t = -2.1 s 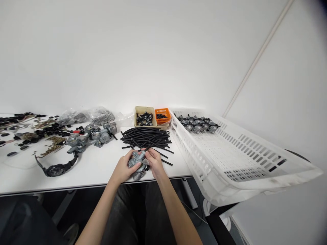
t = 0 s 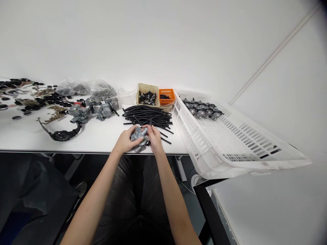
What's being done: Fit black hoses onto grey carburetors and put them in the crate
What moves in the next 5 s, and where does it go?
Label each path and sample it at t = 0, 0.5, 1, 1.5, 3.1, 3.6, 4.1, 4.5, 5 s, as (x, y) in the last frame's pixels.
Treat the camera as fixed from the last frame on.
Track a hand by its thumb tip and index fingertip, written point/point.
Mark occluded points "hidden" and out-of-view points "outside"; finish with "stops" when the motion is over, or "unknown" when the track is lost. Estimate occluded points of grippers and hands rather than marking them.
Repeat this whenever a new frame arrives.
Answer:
grey carburetor: (139, 138) (140, 139) (139, 138) (140, 138) hidden hidden (126, 132) (135, 139) (136, 140)
black rubber hose: (149, 124) (149, 125) (149, 124) (149, 125) hidden hidden hidden (140, 122) (142, 121)

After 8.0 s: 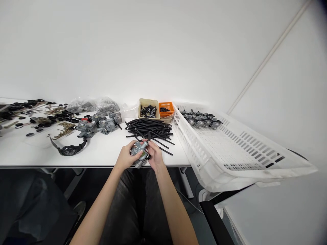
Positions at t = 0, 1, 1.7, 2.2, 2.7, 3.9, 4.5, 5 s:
grey carburetor: (139, 153) (139, 153) (140, 153) (140, 153) (139, 153) hidden (124, 140) (119, 140)
black rubber hose: (161, 148) (161, 148) (161, 148) (161, 148) (161, 148) (161, 148) (161, 149) (170, 136)
right hand: (149, 141)/(144, 141) (146, 142)/(144, 140) (147, 142)/(145, 139) (147, 142)/(143, 140) (147, 143)/(143, 141) (151, 139)/(149, 136) (152, 140)/(149, 137) (170, 142)/(162, 133)

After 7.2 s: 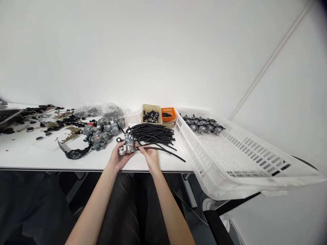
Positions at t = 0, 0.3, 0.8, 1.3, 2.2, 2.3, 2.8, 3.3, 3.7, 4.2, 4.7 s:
black rubber hose: (161, 149) (158, 148) (159, 148) (159, 149) (163, 157) (163, 158) (163, 156) stops
right hand: (141, 147)/(141, 147) (139, 149)/(138, 148) (140, 150)/(140, 150) (140, 148)/(140, 150) (140, 150)/(141, 153) (140, 150)/(141, 153) (139, 150)/(141, 153) (138, 151)/(141, 154) stops

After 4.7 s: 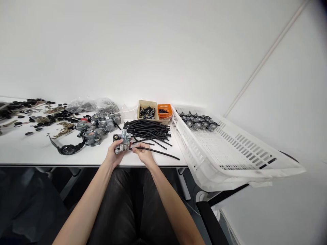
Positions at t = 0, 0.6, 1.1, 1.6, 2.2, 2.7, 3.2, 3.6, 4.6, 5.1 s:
grey carburetor: (123, 142) (123, 141) (126, 140) (127, 140) (129, 143) (129, 145) (129, 146) (130, 147) (128, 150) (129, 151)
black rubber hose: (156, 151) (155, 151) (158, 145) (157, 144) (150, 140) (141, 136) (136, 132) (134, 127) (126, 137) (121, 138)
right hand: (132, 148)/(134, 150) (132, 146)/(135, 149) (138, 142)/(138, 142) (137, 143)/(141, 141) (136, 144)/(143, 140) (134, 147)/(137, 135) (133, 149)/(136, 135) (133, 150)/(139, 133) (131, 159)/(131, 140) (130, 162)/(132, 141)

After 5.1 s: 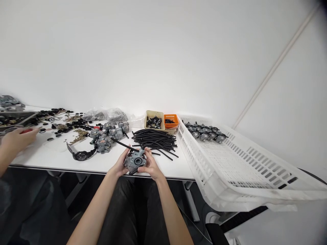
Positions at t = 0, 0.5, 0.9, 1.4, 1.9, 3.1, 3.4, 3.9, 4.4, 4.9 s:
grey carburetor: (135, 161) (137, 158) (136, 150) (131, 149) (133, 149) (133, 149) (133, 149) (135, 150) stops
black rubber hose: (129, 147) (128, 161) (135, 153) (139, 155) (140, 154) (140, 155) (139, 154) (140, 156) stops
left hand: (132, 147)/(138, 152) (134, 153)/(138, 152) (135, 148)/(132, 142) (135, 148)/(126, 140) (135, 148)/(127, 141) (135, 149)/(129, 141) (134, 148)/(128, 141) (137, 149)/(132, 141) stops
right hand: (137, 171)/(138, 150) (140, 163)/(140, 149) (148, 151)/(147, 146) (139, 157)/(138, 154) (145, 157)/(140, 154) (142, 156)/(140, 156) (138, 157)/(140, 155) (140, 157)/(142, 157) stops

